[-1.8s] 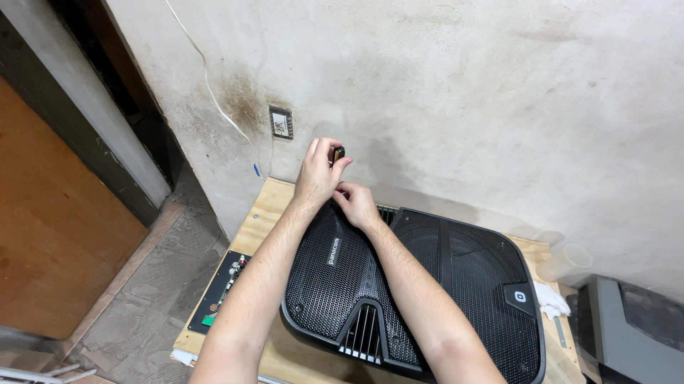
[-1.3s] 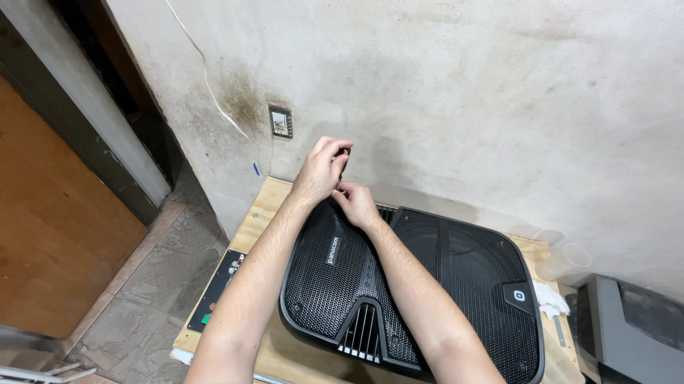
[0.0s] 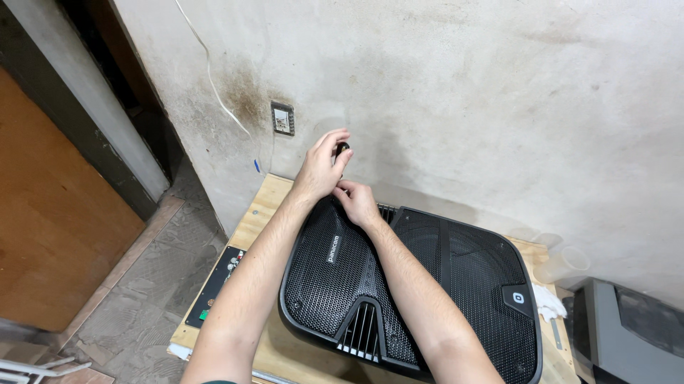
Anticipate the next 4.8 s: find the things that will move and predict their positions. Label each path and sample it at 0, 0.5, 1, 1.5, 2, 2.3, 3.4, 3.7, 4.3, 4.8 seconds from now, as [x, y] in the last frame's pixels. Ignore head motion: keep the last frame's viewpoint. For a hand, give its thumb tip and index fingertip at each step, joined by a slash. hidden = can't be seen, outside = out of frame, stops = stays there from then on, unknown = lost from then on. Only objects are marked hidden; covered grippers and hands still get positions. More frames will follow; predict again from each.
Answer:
left hand: [350, 149]/[349, 135] [356, 158]/[341, 143] [362, 163]/[353, 139] [358, 161]/[349, 141] [357, 158]/[340, 144] [350, 156]/[348, 141] [355, 156]/[341, 145] [351, 161]/[358, 142] [352, 154]/[356, 142] [350, 160]/[356, 143]

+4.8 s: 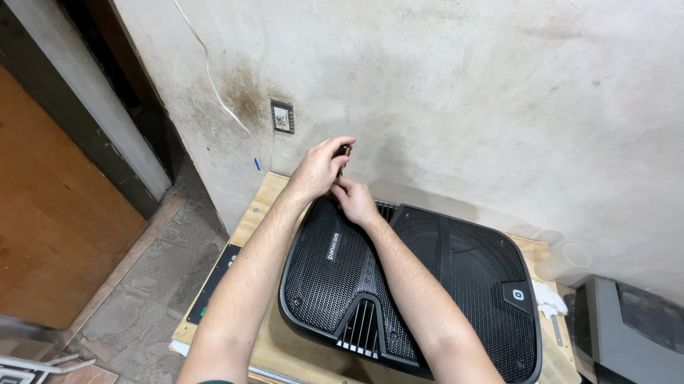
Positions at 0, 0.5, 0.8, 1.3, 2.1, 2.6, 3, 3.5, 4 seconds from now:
left hand: [347, 157]/[354, 140] [348, 151]/[357, 139] [354, 154]/[340, 140] [349, 156]/[342, 135] [355, 156]/[344, 135] [349, 158]/[349, 138] [345, 149]/[343, 129] [352, 153]/[344, 140] [354, 158]/[346, 142]

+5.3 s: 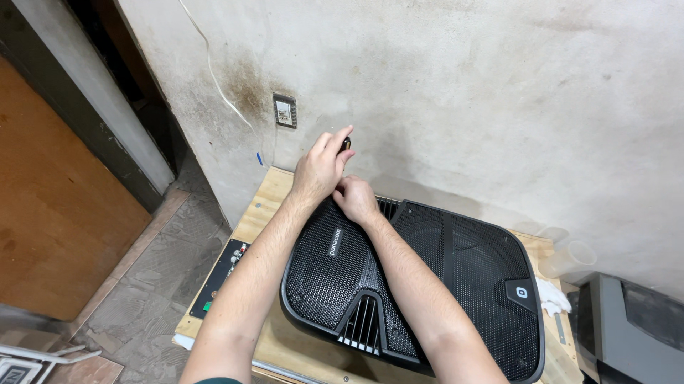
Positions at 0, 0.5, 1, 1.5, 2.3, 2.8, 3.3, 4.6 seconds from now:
black and yellow screwdriver: [345, 147] [345, 154] [340, 155] [340, 157] [335, 150] [342, 160] [412, 199] [464, 256]
left hand: [350, 151]/[351, 127] [354, 158]/[354, 135] [349, 157]/[350, 133] [350, 162]/[348, 132] [345, 156]/[330, 122] [350, 169]/[343, 143] [401, 208]/[412, 191] [469, 262]/[475, 250]
right hand: [333, 192]/[335, 190] [332, 194]/[334, 190] [332, 194]/[336, 192] [331, 193]/[334, 189] [334, 188]/[334, 184] [354, 169]/[350, 170] [429, 196]/[421, 187] [522, 337]/[522, 332]

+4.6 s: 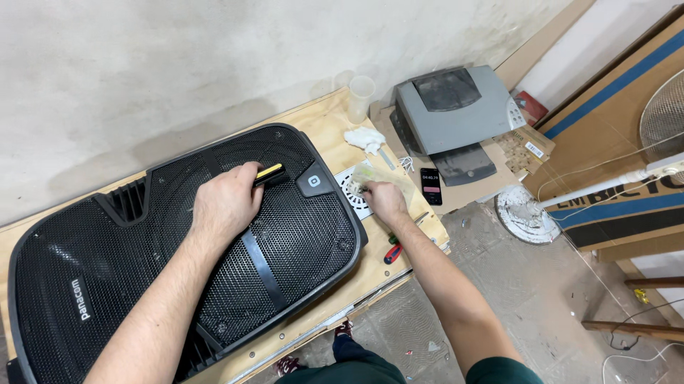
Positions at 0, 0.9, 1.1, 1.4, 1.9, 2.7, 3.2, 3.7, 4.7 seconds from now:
black and yellow screwdriver: [265, 175] [237, 206] [272, 205] [379, 221] [380, 246] [380, 257] stops
red and blue screwdriver: [395, 252] hidden hidden hidden hidden [403, 246] [410, 207] [209, 312] [148, 351]
left hand: [261, 187]/[258, 171] [229, 228]/[214, 197] [197, 280]/[147, 237] [171, 315]/[136, 275] [178, 316]/[143, 276] [180, 318]/[149, 281] [192, 313]/[161, 277] [64, 369]/[65, 343] outside/[7, 362]
right hand: [365, 194]/[364, 189] [231, 237]/[233, 212] [281, 233]/[282, 209] [381, 244]/[386, 233] [376, 251]/[385, 256] [392, 248]/[411, 246] [405, 229]/[408, 219] [216, 324]/[203, 306] [159, 359]/[139, 346]

